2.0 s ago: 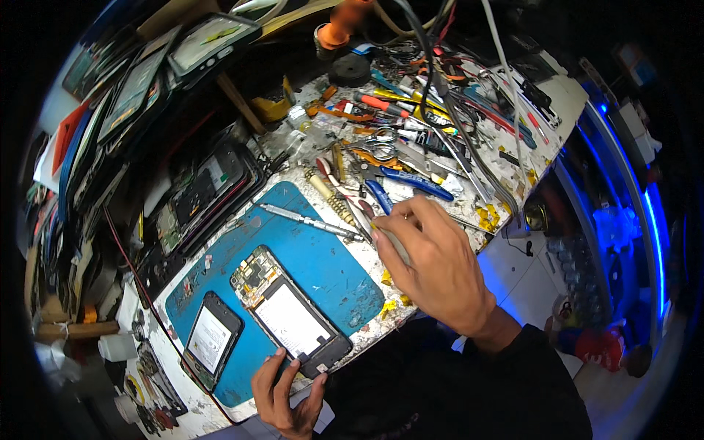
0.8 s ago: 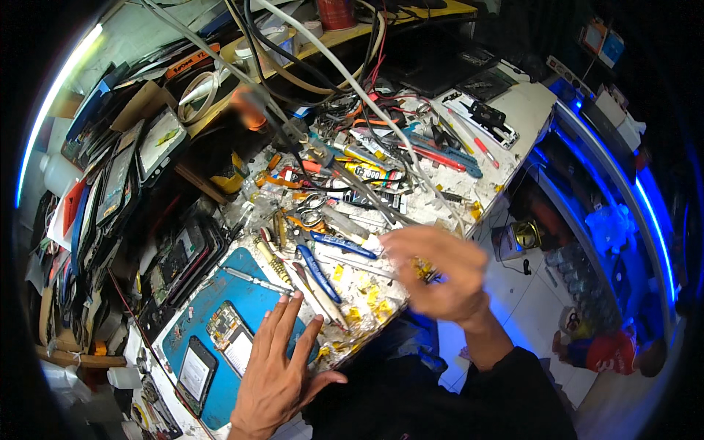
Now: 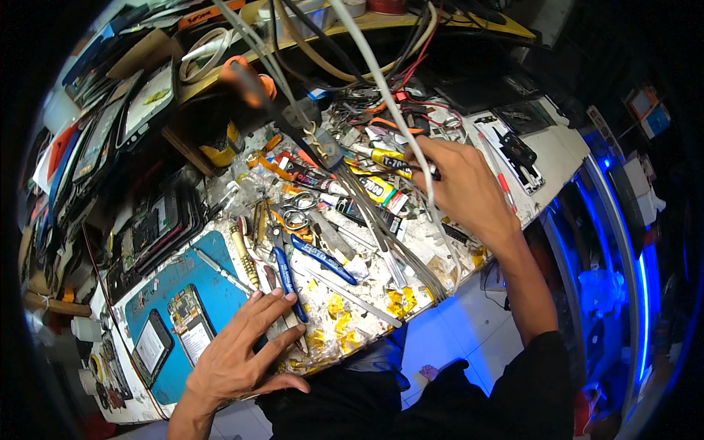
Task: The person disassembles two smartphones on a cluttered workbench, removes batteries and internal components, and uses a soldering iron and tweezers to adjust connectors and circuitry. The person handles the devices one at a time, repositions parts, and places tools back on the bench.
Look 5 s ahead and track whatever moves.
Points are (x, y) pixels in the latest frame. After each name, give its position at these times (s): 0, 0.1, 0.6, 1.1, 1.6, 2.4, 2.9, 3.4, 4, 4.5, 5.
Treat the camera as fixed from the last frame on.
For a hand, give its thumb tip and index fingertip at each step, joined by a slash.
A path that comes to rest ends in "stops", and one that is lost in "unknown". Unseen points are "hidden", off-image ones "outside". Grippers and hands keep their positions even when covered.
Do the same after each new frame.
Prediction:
double-ended metal pry tool: (382, 244) (382, 244) (382, 244) (382, 244) (382, 244) hidden hidden (359, 213) (367, 233) (371, 240) (356, 233)
left hand: (310, 389)/(299, 329) (311, 391)/(301, 332) (314, 387)/(303, 335) (304, 364)/(306, 333) (296, 355)/(303, 333) (294, 368)/(305, 350) (297, 368)/(308, 344) (303, 352)/(302, 330) (316, 269)/(312, 243) (329, 222)/(343, 205) (320, 225)/(336, 208)
right hand: (416, 177)/(415, 155) (413, 191)/(411, 171) (396, 196)/(413, 180) (422, 191)/(436, 177) (432, 284)/(420, 259) (414, 240)/(401, 221) (378, 243)/(373, 226) (391, 229)/(403, 229) (378, 243)/(386, 239) (391, 244)/(377, 226) (352, 239)/(359, 218)

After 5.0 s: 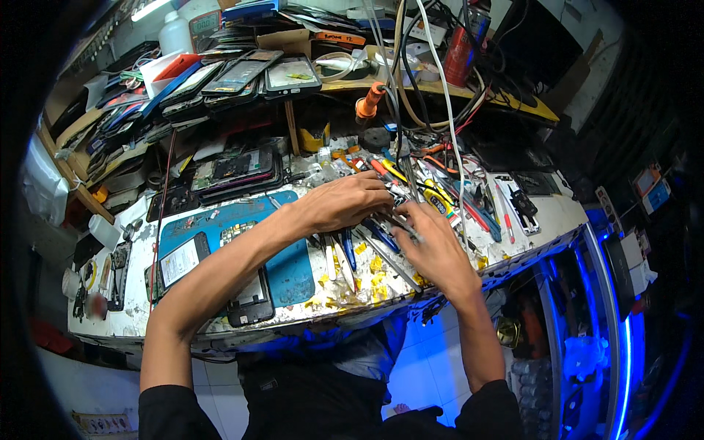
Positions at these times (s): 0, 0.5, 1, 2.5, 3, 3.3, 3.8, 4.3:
double-ended metal pry tool: (400, 223) (397, 211) (342, 139) (302, 176) (343, 214) (418, 185) (329, 256) (231, 265)
left hand: (375, 213)/(389, 205) (375, 204)/(393, 200) (357, 155)/(366, 155) (276, 198)/(281, 193) (292, 204)/(299, 198) (312, 209)/(317, 214) (311, 280)/(319, 303) (194, 264)/(214, 243)
right hand: (396, 227)/(404, 215) (400, 220)/(411, 219) (375, 202)/(387, 195) (347, 147)/(334, 159) (397, 226)/(386, 232) (484, 197)/(466, 190) (397, 184)/(360, 213) (296, 278)/(300, 264)

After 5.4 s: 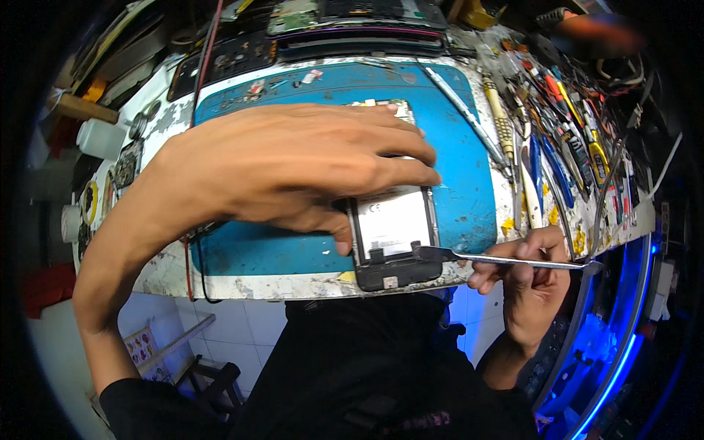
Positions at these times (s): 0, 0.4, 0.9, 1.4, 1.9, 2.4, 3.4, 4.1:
double-ended metal pry tool: (508, 261) (544, 265) (549, 232) (500, 344) (527, 291) (533, 272) (504, 319) (480, 340)
left hand: (331, 229)/(436, 176) (348, 239)/(438, 169) (357, 256)/(444, 190) (366, 256)/(444, 188) (365, 260)/(449, 190) (364, 264)/(448, 196) (359, 262)/(446, 196) (356, 258)/(442, 196)
right hand: (524, 265)/(520, 244) (543, 276)/(540, 251) (464, 257)/(484, 229) (454, 330)/(471, 306) (481, 310)/(488, 271) (492, 290)/(489, 267) (458, 321)/(455, 310) (448, 325)/(431, 298)

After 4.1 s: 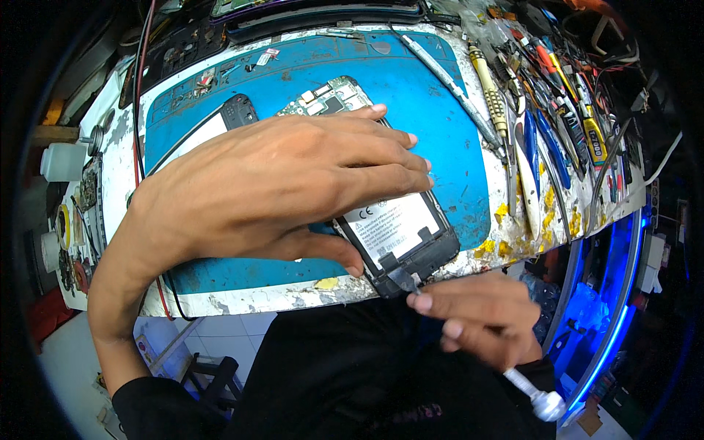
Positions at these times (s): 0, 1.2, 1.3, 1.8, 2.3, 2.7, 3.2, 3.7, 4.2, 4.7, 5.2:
opened black smartphone with exposed circuit board: (381, 200) (376, 198) (376, 198) (374, 197) (373, 198) (373, 194) (403, 195) (385, 199) (364, 209) stops
double-ended metal pry tool: (475, 341) (420, 357) (428, 356) (410, 335) (403, 345) (426, 350) (541, 324) (567, 279) (549, 180) (524, 203) (528, 251)
left hand: (334, 258)/(427, 184) (322, 259)/(420, 185) (318, 262)/(416, 185) (317, 266)/(416, 186) (318, 261)/(421, 183) (321, 263)/(418, 180) (377, 266)/(469, 162) (396, 249)/(425, 114) (349, 264)/(397, 143) (363, 265)/(385, 141) (369, 269)/(389, 145)
right hand: (440, 324)/(420, 300) (393, 338)/(410, 341) (398, 335)/(412, 338) (395, 322)/(406, 335) (381, 322)/(396, 344) (383, 330)/(414, 339) (531, 340)/(542, 310) (568, 293)/(564, 261) (481, 222)/(495, 192) (458, 237)/(463, 235) (494, 238)/(486, 243)

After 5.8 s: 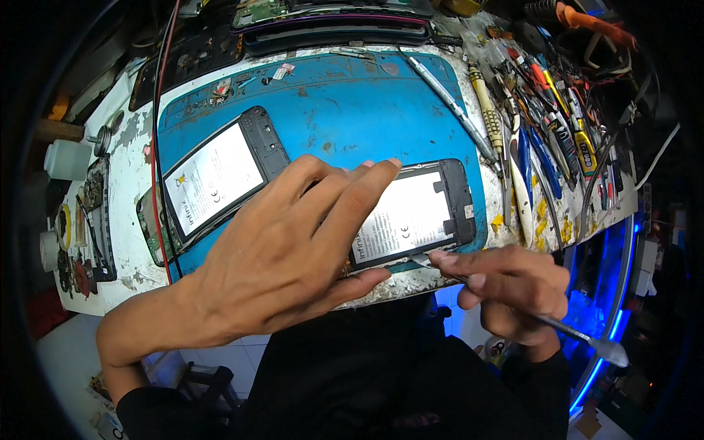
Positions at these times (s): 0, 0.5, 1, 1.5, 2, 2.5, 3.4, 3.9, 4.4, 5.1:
opened black smartphone with exposed circuit board: (372, 220) (365, 218) (365, 216) (360, 206) (362, 207) (373, 210) (374, 214) (379, 201) stops
phone battery with white label and black pull tabs: (398, 216) (398, 216) (392, 212) (383, 205) (390, 204) (409, 223) (531, 268) (346, 285) (311, 273) (364, 253)
double-ended metal pry tool: (517, 309) (457, 339) (423, 317) (423, 320) (536, 157) hidden hidden hidden hidden hidden
left hand: (368, 276)/(401, 165) (356, 271)/(393, 164) (352, 270)/(384, 161) (375, 270)/(397, 162) (381, 264)/(396, 176) (369, 277)/(400, 173) (368, 309)/(373, 230) (417, 382)/(377, 165) (353, 361)/(312, 172) (387, 300)/(344, 196)
right hand: (467, 289)/(457, 271) (440, 314)/(431, 284) (405, 308)/(404, 303) (401, 308)/(416, 319) (539, 186)/(543, 180) (428, 237)/(449, 198) (519, 281)/(551, 257) (400, 323)/(422, 328) (403, 268)/(410, 263) (380, 316)/(403, 316)

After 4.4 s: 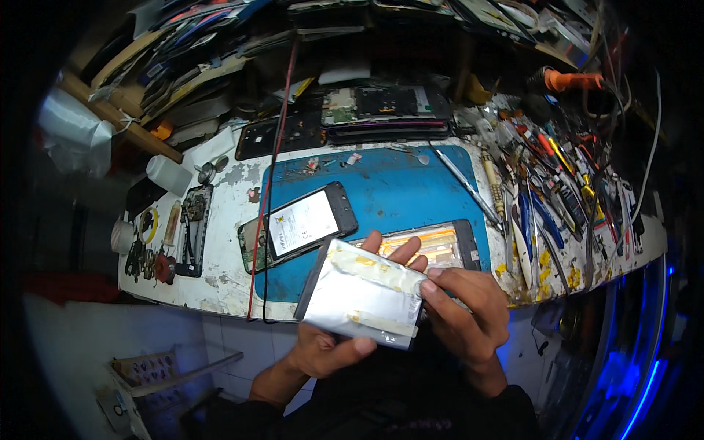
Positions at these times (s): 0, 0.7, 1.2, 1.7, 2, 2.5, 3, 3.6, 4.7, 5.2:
phone battery with white label and black pull tabs: (361, 294) (396, 285) (385, 291) (394, 331) (396, 316) (350, 229) (325, 223) (325, 224) (321, 226) (313, 231)
left hand: (377, 336)/(369, 226) (408, 310)/(387, 242) (380, 311)/(379, 220) (394, 361)/(416, 312) (401, 364)/(415, 263) (288, 303)/(265, 273) (283, 302)/(282, 270) (288, 305)/(286, 277) (290, 308)/(288, 280) (285, 306)/(281, 280)
right hand: (424, 296)/(422, 283) (401, 321)/(412, 311) (385, 330)/(386, 314) (386, 334)/(396, 355) (393, 348)/(400, 315) (376, 264)/(339, 230) (343, 253)/(313, 228) (342, 260)/(308, 253) (336, 260)/(309, 243) (364, 256)/(318, 187)

